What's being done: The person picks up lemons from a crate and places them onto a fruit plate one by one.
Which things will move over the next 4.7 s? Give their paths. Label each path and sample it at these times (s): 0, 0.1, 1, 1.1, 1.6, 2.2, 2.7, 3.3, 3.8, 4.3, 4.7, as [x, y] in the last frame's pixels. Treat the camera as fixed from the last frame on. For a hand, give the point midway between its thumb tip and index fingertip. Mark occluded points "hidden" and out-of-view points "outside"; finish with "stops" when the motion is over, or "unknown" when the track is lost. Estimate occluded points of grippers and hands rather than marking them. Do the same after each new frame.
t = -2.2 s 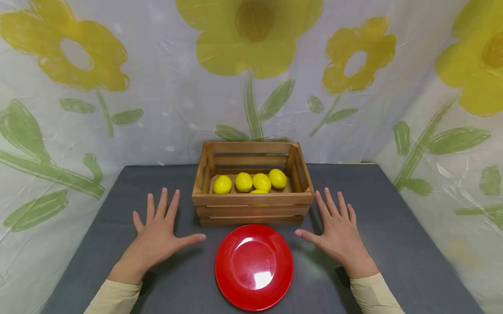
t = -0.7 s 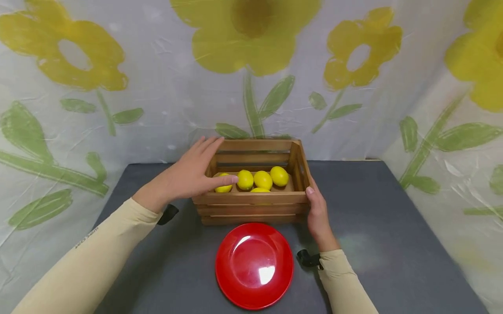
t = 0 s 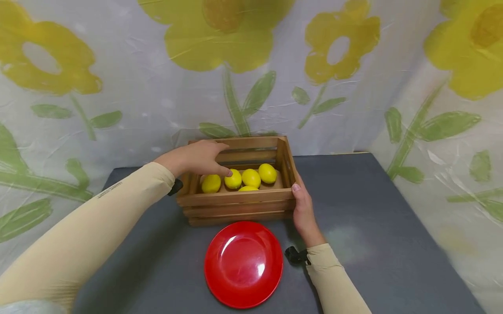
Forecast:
left hand: [227, 160] [227, 160] [226, 173] [225, 175] [218, 183] [216, 184] stops

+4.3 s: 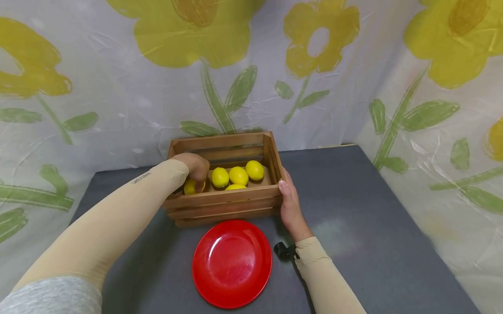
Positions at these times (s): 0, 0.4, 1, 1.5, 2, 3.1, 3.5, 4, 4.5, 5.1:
yellow lemon: [193, 187] [194, 183] [196, 174] [195, 166] [205, 184] [214, 249] [215, 247] [217, 248] [216, 247] [216, 241]
left hand: [197, 186] [199, 183] [200, 175] [198, 170] [205, 192] [212, 255] [214, 254] [215, 254] [216, 255] [217, 251]

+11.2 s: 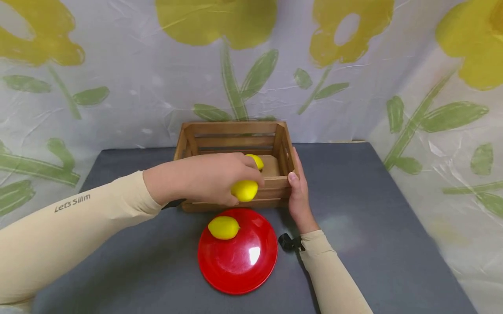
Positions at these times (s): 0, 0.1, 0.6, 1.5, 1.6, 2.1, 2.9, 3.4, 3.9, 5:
yellow lemon: [244, 189] [247, 197] [249, 220] [254, 230] [255, 230] [255, 231] [254, 231] stops
left hand: [244, 198] [246, 206] [246, 227] [251, 236] [251, 236] [252, 237] [252, 234] [259, 216] [255, 172] [254, 171]

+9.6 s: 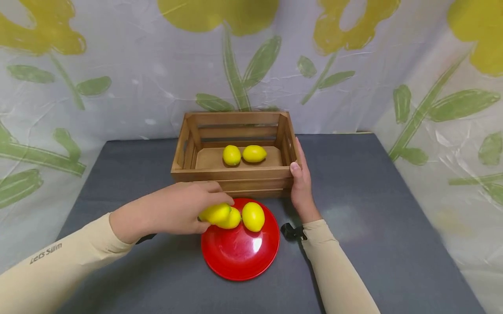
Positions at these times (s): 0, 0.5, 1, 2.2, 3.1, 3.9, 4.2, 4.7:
yellow lemon: [215, 212] [220, 237] [223, 243] stops
left hand: [216, 217] [219, 239] [221, 245] [227, 236] [251, 156] [259, 146] [258, 151] [258, 153]

